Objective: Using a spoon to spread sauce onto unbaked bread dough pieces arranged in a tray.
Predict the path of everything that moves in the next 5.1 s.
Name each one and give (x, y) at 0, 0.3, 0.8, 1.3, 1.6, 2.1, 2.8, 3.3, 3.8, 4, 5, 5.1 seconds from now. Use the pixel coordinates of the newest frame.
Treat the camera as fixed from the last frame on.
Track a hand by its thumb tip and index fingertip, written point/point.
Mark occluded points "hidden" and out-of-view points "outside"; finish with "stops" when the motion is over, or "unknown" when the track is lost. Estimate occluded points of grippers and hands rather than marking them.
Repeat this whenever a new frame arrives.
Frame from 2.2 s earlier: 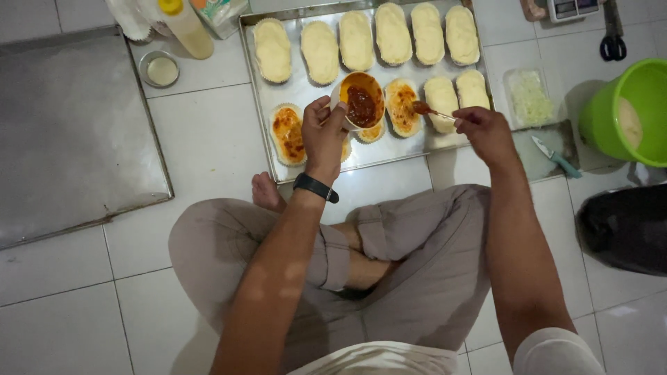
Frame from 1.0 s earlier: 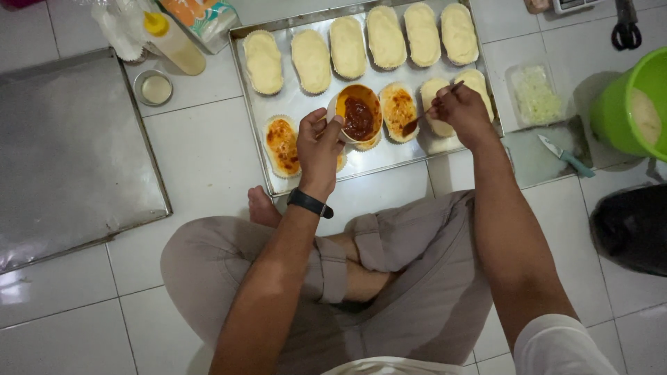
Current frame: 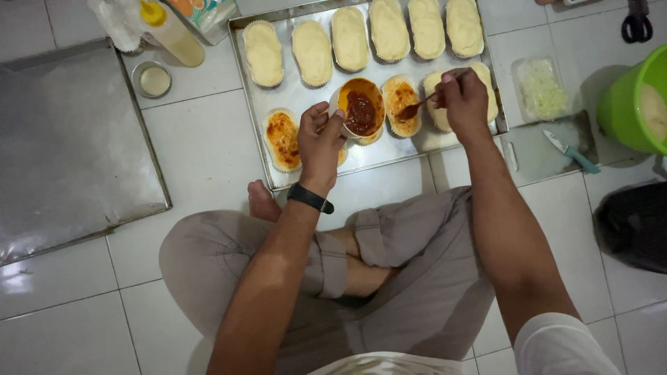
paper cup of red sauce: (359, 107) (357, 108) (356, 108) (355, 107) (355, 109) (356, 110) (354, 108) (349, 107) (360, 112) (370, 117) stops
small metal spoon: (429, 98) (422, 101) (429, 88) (442, 79) (432, 82) (430, 80) (432, 86) (435, 99) (457, 114) (421, 120) (439, 97) (457, 87)
left hand: (338, 113)/(328, 104) (337, 114)/(327, 105) (335, 113)/(326, 104) (334, 113)/(325, 105) (335, 114)/(325, 106) (336, 115)/(326, 107) (334, 114)/(325, 106) (329, 113)/(321, 105) (341, 116)/(331, 108) (347, 118)/(338, 109) stops
right hand: (445, 77)/(443, 80) (433, 81)/(433, 84) (446, 73)/(444, 73) (468, 66)/(464, 66) (456, 70)/(453, 67) (443, 70)/(442, 72) (449, 73)/(449, 78) (451, 85)/(448, 92) (497, 112)/(491, 115) (455, 117)/(449, 113) (473, 101)/(464, 95) (498, 93)/(490, 87)

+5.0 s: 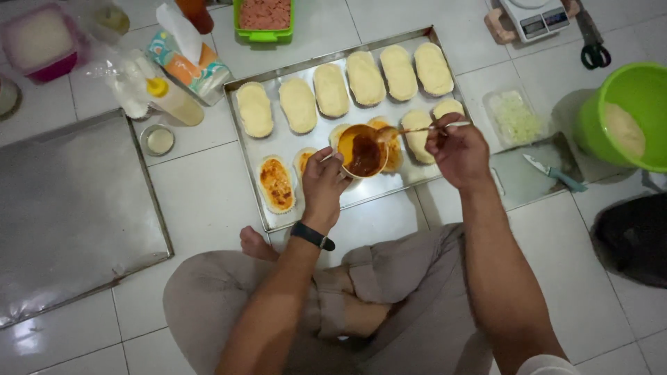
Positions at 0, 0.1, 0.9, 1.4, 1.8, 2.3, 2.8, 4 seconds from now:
small metal spoon: (420, 129) (437, 118) (457, 137) (455, 131) (449, 125) (462, 135) (456, 126) (395, 140)
left hand: (337, 156)/(332, 149) (336, 158)/(331, 149) (333, 154)/(329, 147) (332, 155)/(326, 147) (332, 156)/(326, 147) (330, 155)/(326, 147) (331, 155)/(327, 148) (354, 161)/(343, 147)
right hand: (452, 130)/(443, 125) (474, 121)/(466, 116) (483, 126)/(476, 127) (482, 123)/(477, 124) (479, 120)/(472, 118) (488, 129)/(481, 129) (477, 121)/(471, 122) (413, 127)/(408, 132)

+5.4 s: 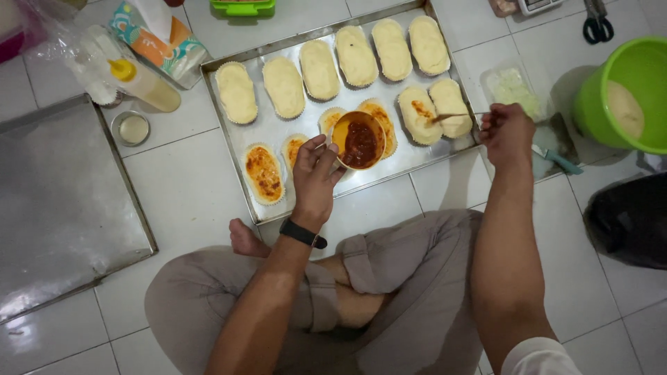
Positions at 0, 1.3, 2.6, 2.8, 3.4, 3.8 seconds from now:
small metal spoon: (461, 115) (442, 113) (435, 96) (438, 100) (437, 107) (434, 99)
right hand: (506, 105)/(497, 106) (475, 99)/(467, 103) (462, 84)/(457, 86) stops

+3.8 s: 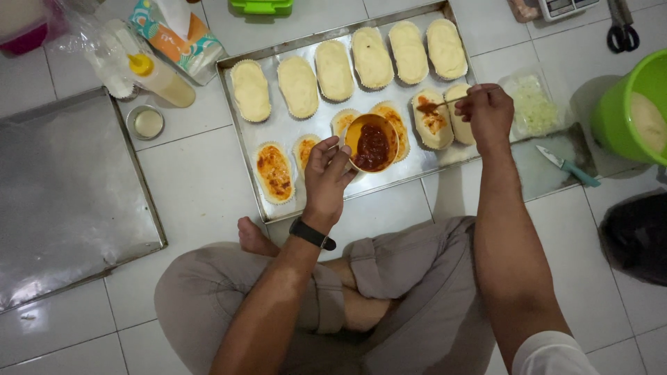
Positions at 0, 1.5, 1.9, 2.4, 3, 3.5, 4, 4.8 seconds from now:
small metal spoon: (450, 101) (458, 94) (462, 91) (459, 102) (456, 99) (458, 99) (461, 111) (458, 109)
right hand: (478, 89)/(471, 91) (483, 85)/(477, 86) (489, 85)/(483, 85) (490, 94)/(484, 96) (480, 95)/(478, 94) (493, 89)/(489, 89) (495, 97)/(487, 99) (495, 98)/(485, 100)

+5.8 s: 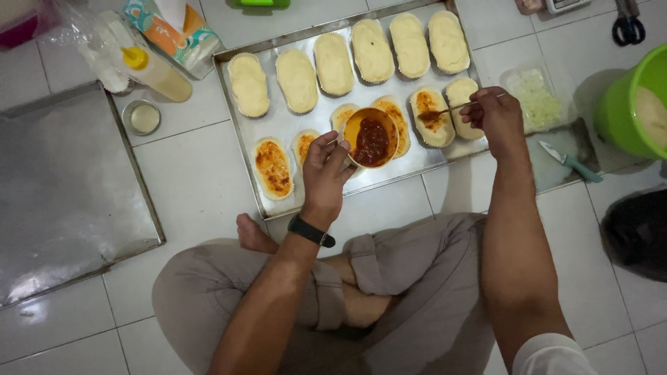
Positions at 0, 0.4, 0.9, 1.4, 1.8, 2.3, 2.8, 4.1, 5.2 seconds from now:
small metal spoon: (456, 107) (461, 113) (465, 99) (466, 90) (463, 95) (453, 101) (464, 103) (480, 109) (473, 120)
right hand: (484, 93)/(476, 97) (489, 97)/(480, 102) (488, 87)/(479, 95) (488, 78)/(480, 85) (489, 81)/(481, 87) (472, 87)/(465, 94) (492, 80)/(481, 89) (512, 84)/(499, 97) (495, 92)/(486, 109)

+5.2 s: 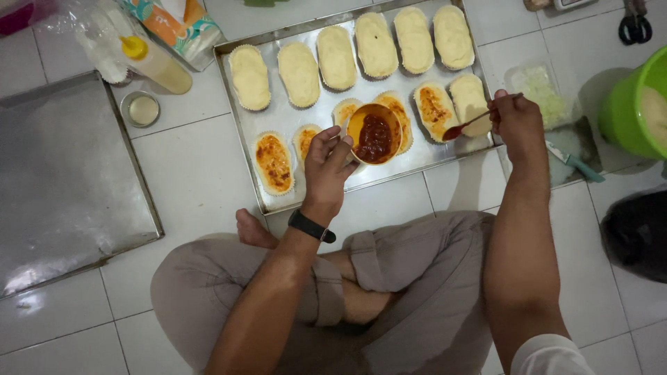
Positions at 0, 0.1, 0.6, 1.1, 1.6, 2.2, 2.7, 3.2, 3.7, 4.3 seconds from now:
small metal spoon: (477, 118) (476, 118) (483, 107) (479, 113) (476, 115) (415, 115) (398, 126) (440, 94) (472, 98) (472, 96)
right hand: (500, 90)/(490, 107) (499, 92)/(490, 108) (507, 84)/(497, 98) (504, 85)/(494, 102) (494, 89)/(486, 106) (466, 98)/(452, 103) (425, 122)/(416, 123) (482, 79)/(467, 86) (500, 92)/(491, 94) (507, 94)/(497, 94)

